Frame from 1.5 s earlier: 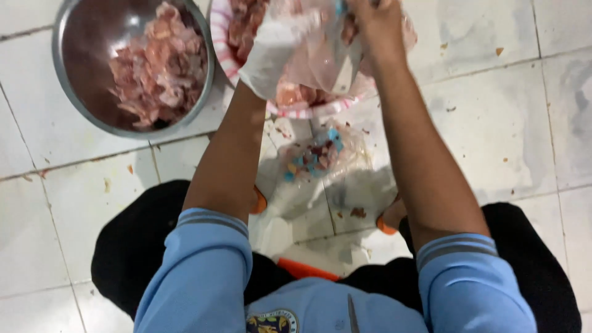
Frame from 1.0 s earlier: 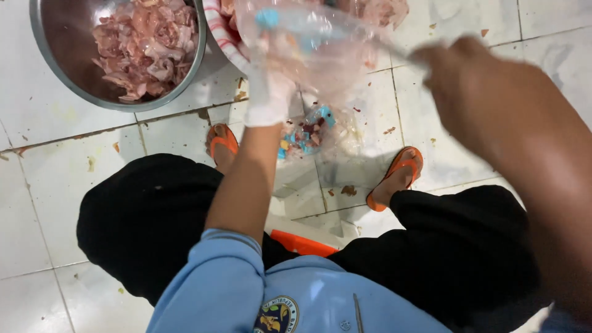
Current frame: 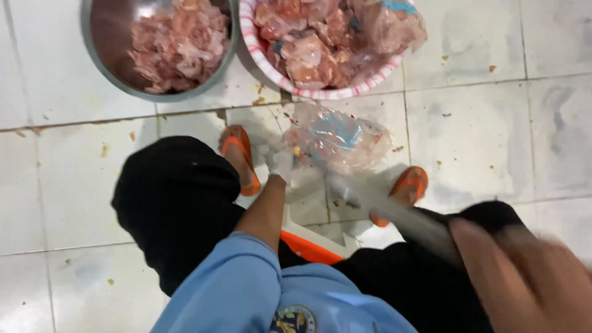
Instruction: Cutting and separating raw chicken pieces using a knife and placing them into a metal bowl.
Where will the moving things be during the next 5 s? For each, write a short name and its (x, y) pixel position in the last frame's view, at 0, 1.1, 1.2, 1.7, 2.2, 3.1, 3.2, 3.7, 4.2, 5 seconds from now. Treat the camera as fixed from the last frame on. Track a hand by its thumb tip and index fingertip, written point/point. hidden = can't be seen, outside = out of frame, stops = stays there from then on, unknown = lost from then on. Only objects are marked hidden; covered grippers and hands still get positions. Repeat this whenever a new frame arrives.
kitchen knife: (412, 222) (386, 155) (380, 158) (418, 134) (408, 144) (418, 77) (411, 86) (427, 95) (397, 118) (395, 93)
raw chicken piece: (305, 59) (318, 33) (318, 32) (325, 20) (348, 12) hidden hidden hidden (515, 91) (496, 125)
left hand: (293, 152)/(288, 152) (315, 86)/(321, 66) (309, 87)/(313, 65) (299, 38)/(303, 35) (337, 51)/(330, 32) (367, 43)/(380, 52) (378, 96)/(384, 75) (380, 111)/(391, 87) (372, 99)/(375, 82) (368, 102)/(365, 104)
right hand: (489, 246)/(458, 210) (409, 182)/(404, 168) (401, 193)/(400, 179) (436, 159)/(426, 145) (442, 180)/(426, 162) (438, 93)/(429, 66) (428, 99)/(405, 87) (442, 108)/(411, 95) (397, 128)/(406, 89) (393, 117)/(402, 100)

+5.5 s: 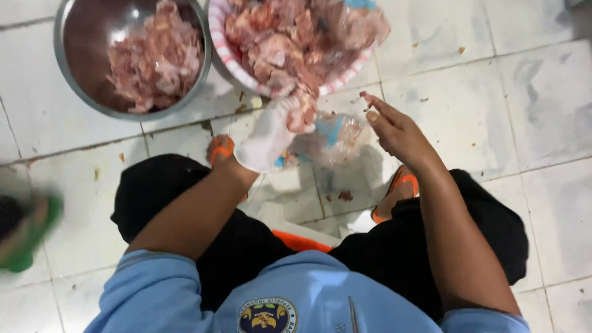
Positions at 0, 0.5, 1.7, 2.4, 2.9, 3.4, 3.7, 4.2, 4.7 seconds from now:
kitchen knife: (345, 106) (341, 123) (332, 115) (355, 110) (340, 104) (348, 102) (339, 115) (429, 80) (358, 87)
raw chicken piece: (302, 109) (295, 108) (336, 102) (339, 97) (340, 117) (340, 117) (337, 109) (335, 107) (338, 110)
left hand: (302, 98)/(303, 93) (291, 108)/(289, 107) (324, 143)/(325, 137) (338, 130)/(338, 82) (327, 127)/(328, 99) (322, 123)/(323, 109) (331, 122)/(329, 114) (323, 110)/(320, 117) (344, 117)/(336, 97)
right hand: (370, 112)/(369, 96) (353, 134)/(353, 130) (342, 130)/(345, 101) (363, 123)/(354, 102) (356, 127)/(354, 104) (356, 129)/(351, 99) (345, 133)/(348, 97) (422, 95)/(423, 70) (368, 114)/(363, 91)

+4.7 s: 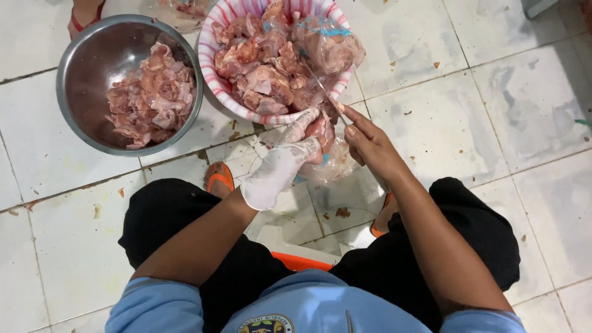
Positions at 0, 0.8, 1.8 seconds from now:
kitchen knife: (337, 107) (345, 113) (349, 108)
left hand: (326, 136)/(318, 118) (312, 117)/(323, 111) (327, 133)/(333, 111)

